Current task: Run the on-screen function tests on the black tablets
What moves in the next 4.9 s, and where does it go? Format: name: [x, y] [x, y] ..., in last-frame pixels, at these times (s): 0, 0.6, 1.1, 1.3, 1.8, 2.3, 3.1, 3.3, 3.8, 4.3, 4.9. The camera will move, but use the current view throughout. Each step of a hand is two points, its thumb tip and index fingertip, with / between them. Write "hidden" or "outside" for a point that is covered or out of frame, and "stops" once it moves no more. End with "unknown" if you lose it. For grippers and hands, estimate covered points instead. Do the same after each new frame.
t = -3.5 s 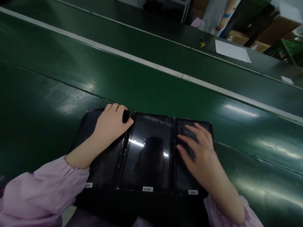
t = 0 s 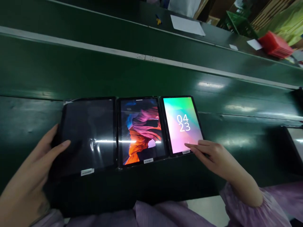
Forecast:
black tablet: [87, 136] [94, 135] stops
left hand: [71, 136]/[60, 121] [63, 135]/[58, 124] [65, 136]/[59, 125] [65, 140]/[58, 127] [82, 158]/[46, 137] [79, 150]/[45, 133] [85, 153]/[45, 132] [86, 153]/[45, 131] [81, 162]/[49, 134] [82, 146]/[43, 130] [80, 164]/[50, 134]
right hand: [190, 145]/[181, 146] [190, 127]/[183, 120] [172, 142]/[165, 134] [163, 147]/[156, 141] [155, 147]/[149, 143] [159, 148]/[152, 143] [158, 152]/[150, 149] [157, 152]/[150, 149] [156, 149]/[150, 147] [155, 150]/[150, 148] [159, 148]/[163, 154]

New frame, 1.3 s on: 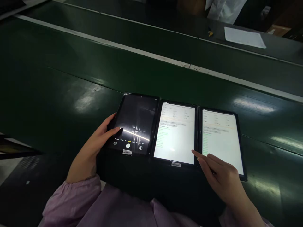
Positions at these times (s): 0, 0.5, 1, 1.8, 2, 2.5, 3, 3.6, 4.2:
left hand: [121, 124]/[116, 113] [126, 141]/[109, 117] [127, 134]/[109, 114] [129, 138]/[110, 114] [130, 138]/[111, 114] [126, 144]/[112, 116] [130, 132]/[110, 112] [125, 146]/[113, 117] [129, 139]/[113, 114]
right hand: [200, 159]/[190, 150] [193, 156]/[183, 149] [195, 159]/[185, 151] [195, 162]/[183, 155] [194, 161]/[183, 156] [193, 159]/[183, 154] [193, 159]/[183, 155] [197, 159]/[198, 166] [190, 160]/[187, 167]

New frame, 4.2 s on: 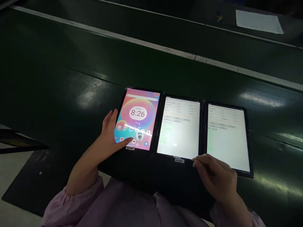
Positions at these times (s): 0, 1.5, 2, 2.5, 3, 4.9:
left hand: [132, 135]/[115, 110] [108, 110]/[111, 106] [108, 111]/[110, 106] [109, 112]/[111, 107] [111, 113]/[113, 107] [123, 139]/[111, 115]
right hand: [195, 157]/[192, 164] [125, 136]/[125, 131] [134, 129]/[135, 127] [139, 125]/[140, 124] [139, 128]/[138, 124] [242, 165]/[224, 161]

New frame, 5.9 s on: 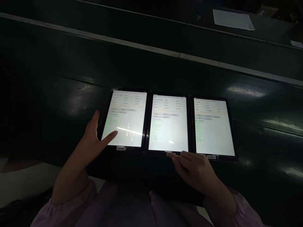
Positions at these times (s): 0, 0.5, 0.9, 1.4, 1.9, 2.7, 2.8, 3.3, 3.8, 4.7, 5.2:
left hand: [117, 128]/[95, 111] [116, 136]/[96, 114] [116, 137]/[96, 115] [113, 127]/[96, 112] [108, 126]/[96, 112] [116, 129]/[119, 123] [121, 130]/[125, 124] [128, 133]/[129, 132] [120, 129]/[121, 126] [108, 124]/[110, 121] [117, 128]/[120, 122]
right hand: [174, 155]/[168, 156] [177, 145]/[172, 142] [173, 153]/[166, 151] [174, 140]/[172, 143] [175, 137]/[172, 138] [175, 139]/[172, 137] [179, 135]/[178, 139] [182, 133]/[181, 135] [181, 132]/[178, 132] [171, 134]/[171, 135] [173, 135]/[171, 135]

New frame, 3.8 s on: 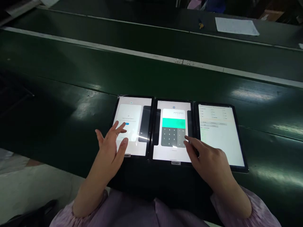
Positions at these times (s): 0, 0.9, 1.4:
left hand: [126, 137]/[127, 133] [115, 132]/[116, 129] [122, 136]/[125, 130]
right hand: [186, 141]/[183, 139] [176, 143]/[176, 143] [178, 144]/[175, 143]

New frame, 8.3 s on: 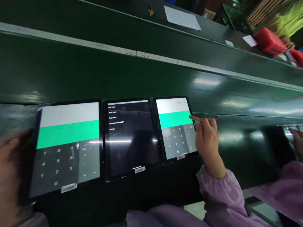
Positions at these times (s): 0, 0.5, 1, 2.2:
right hand: [197, 121]/[188, 122] [195, 121]/[190, 130] [134, 138]/[129, 141] [25, 164]/[38, 153]

